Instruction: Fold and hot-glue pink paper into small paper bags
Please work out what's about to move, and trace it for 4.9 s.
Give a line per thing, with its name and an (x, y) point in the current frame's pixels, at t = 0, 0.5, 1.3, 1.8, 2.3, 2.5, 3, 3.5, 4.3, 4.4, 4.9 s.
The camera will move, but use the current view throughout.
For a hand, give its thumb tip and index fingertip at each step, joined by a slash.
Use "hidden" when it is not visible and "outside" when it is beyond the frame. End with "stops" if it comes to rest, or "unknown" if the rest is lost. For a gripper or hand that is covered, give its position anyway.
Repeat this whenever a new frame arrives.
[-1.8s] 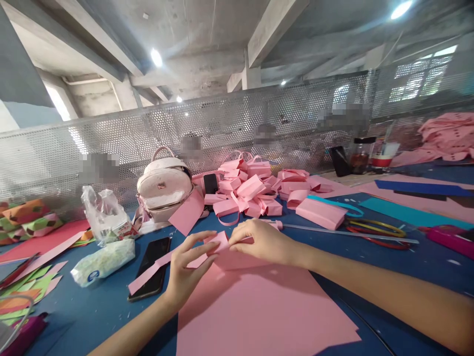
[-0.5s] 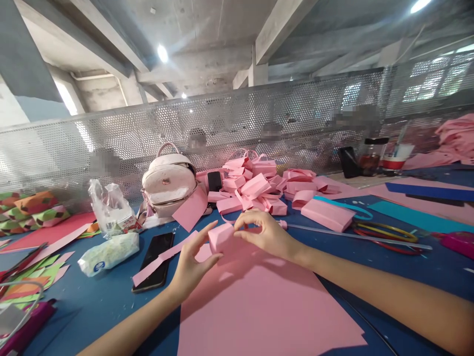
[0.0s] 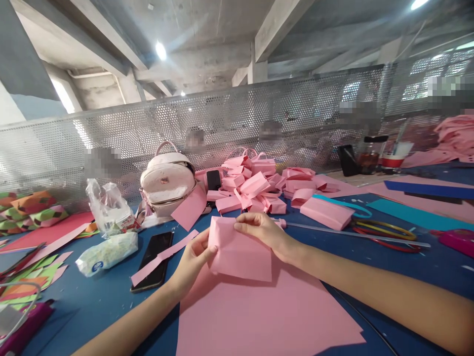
folded pink paper bag: (240, 251) (241, 257) (243, 262) (241, 262) (234, 244) (233, 253) (243, 285) (241, 289) (224, 258) stops
left hand: (218, 243)/(224, 225) (225, 251)/(214, 217) unknown
right hand: (231, 225)/(234, 229) (230, 230)/(232, 232) (231, 231)/(232, 235) (230, 232)/(234, 236) (238, 217)/(238, 221) (235, 224)/(233, 228) (233, 247)/(228, 248) (227, 247)/(220, 246) (230, 263)/(237, 251) (230, 275)/(234, 249) (239, 268)/(221, 219)

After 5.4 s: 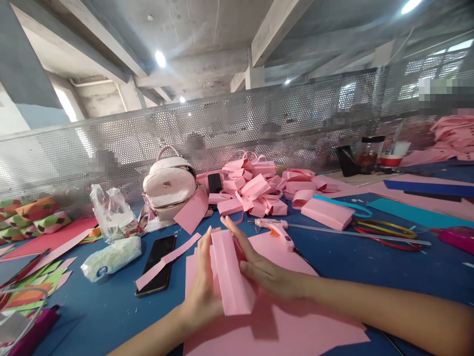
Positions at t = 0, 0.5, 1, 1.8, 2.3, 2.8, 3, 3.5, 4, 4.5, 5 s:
folded pink paper bag: (232, 272) (234, 260) (224, 242) (225, 258) (225, 273) (233, 258) (234, 259) (236, 258) (246, 269) stops
left hand: (248, 296)/(209, 231) (238, 281)/(207, 226) (200, 248)/(214, 219) (220, 247)/(221, 255) (228, 255)/(223, 274) (226, 259)/(229, 233) (223, 258)/(230, 234) (225, 256)/(218, 223) (226, 265)/(226, 230) (226, 262)/(231, 237) (230, 265)/(239, 244)
right hand: (239, 263)/(227, 220) (237, 230)/(230, 225) (243, 233)/(236, 239) (234, 252)/(236, 254) (230, 270)/(236, 264) (230, 248)/(238, 248) (230, 249)/(236, 249) (231, 252)/(236, 251) (241, 278)/(230, 275) (239, 271)/(253, 273) (242, 270)/(246, 271)

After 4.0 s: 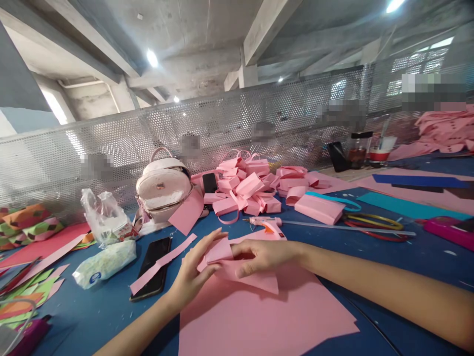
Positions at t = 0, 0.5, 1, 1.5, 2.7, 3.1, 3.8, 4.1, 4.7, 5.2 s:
folded pink paper bag: (238, 267) (240, 269) (241, 268) (238, 263) (233, 260) (233, 258) (235, 259) (235, 260) (230, 253) (230, 245)
left hand: (219, 264)/(218, 230) (219, 262)/(223, 236) (222, 264)/(231, 243) (219, 259)/(230, 241) (216, 254)/(225, 248) (213, 249)/(217, 255) (213, 248)/(216, 255) (215, 252)/(219, 258) (228, 259)/(226, 244) (216, 253)/(215, 240)
right hand: (233, 277)/(223, 274) (231, 270)/(246, 271) (233, 268)/(239, 269) (230, 255)/(232, 257) (228, 246)/(228, 250) (229, 244)/(229, 247) (227, 242)/(229, 246) (226, 245)/(229, 247) (230, 246)/(229, 245) (248, 227)/(251, 231)

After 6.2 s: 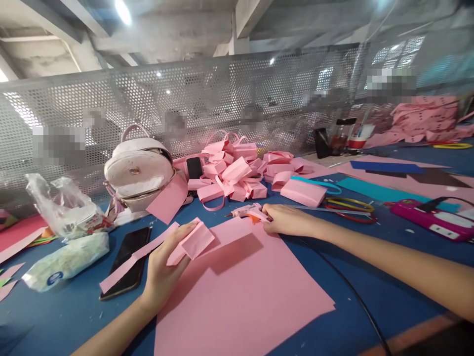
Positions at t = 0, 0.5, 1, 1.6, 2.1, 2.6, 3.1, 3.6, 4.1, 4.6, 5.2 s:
folded pink paper bag: (210, 238) (207, 236) (207, 235) (206, 227) (199, 226) (197, 228) (196, 230) stops
pink hot glue gun: (254, 213) (279, 200) (270, 194) (233, 181) (225, 195) (224, 203) (223, 209) (221, 213) stops
left hand: (187, 249)/(194, 226) (188, 246)/(187, 228) (193, 243)/(191, 227) (191, 236)/(188, 221) (192, 232)/(189, 223) (191, 234)/(188, 224) (189, 236)/(188, 220) (195, 238)/(193, 217) (191, 234)/(188, 219) stops
right hand: (268, 227)/(268, 222) (284, 208)/(277, 208) (277, 214)/(267, 210) (242, 193)/(263, 210) (232, 206)/(232, 212) (230, 210)/(227, 215) (229, 218)/(232, 226) (230, 223)/(235, 238) (228, 228)/(227, 235) (232, 227)/(225, 222) (231, 227)/(228, 228)

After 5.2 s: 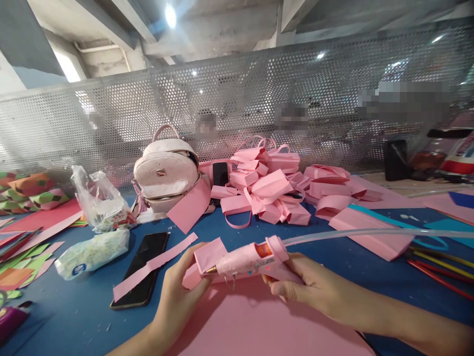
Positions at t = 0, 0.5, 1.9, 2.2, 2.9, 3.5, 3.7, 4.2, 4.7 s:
pink hot glue gun: (255, 259) (259, 251) (268, 239) (270, 238) (273, 236) (268, 242) (265, 248) (265, 248) (269, 245)
right hand: (267, 281)/(258, 272) (268, 275)/(261, 268) (276, 256)/(265, 244) (277, 253)/(263, 239) (282, 252)/(272, 243) (278, 266)/(269, 253) (277, 271)/(269, 261) (276, 267)/(271, 264) (277, 261)/(265, 247)

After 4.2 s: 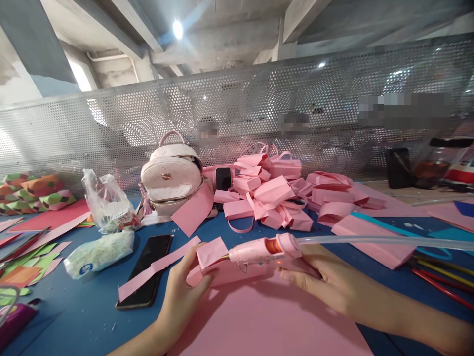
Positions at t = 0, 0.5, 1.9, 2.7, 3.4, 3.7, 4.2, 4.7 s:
pink hot glue gun: (267, 251) (271, 248) (253, 249) (247, 251) (251, 249) (254, 247) (260, 244) (272, 239)
right hand: (277, 269)/(273, 267) (278, 263)/(267, 250) (265, 264)/(256, 239) (254, 264)/(248, 247) (260, 263)/(256, 247) (263, 262)/(256, 245) (271, 261)/(263, 240) (279, 256)/(267, 236)

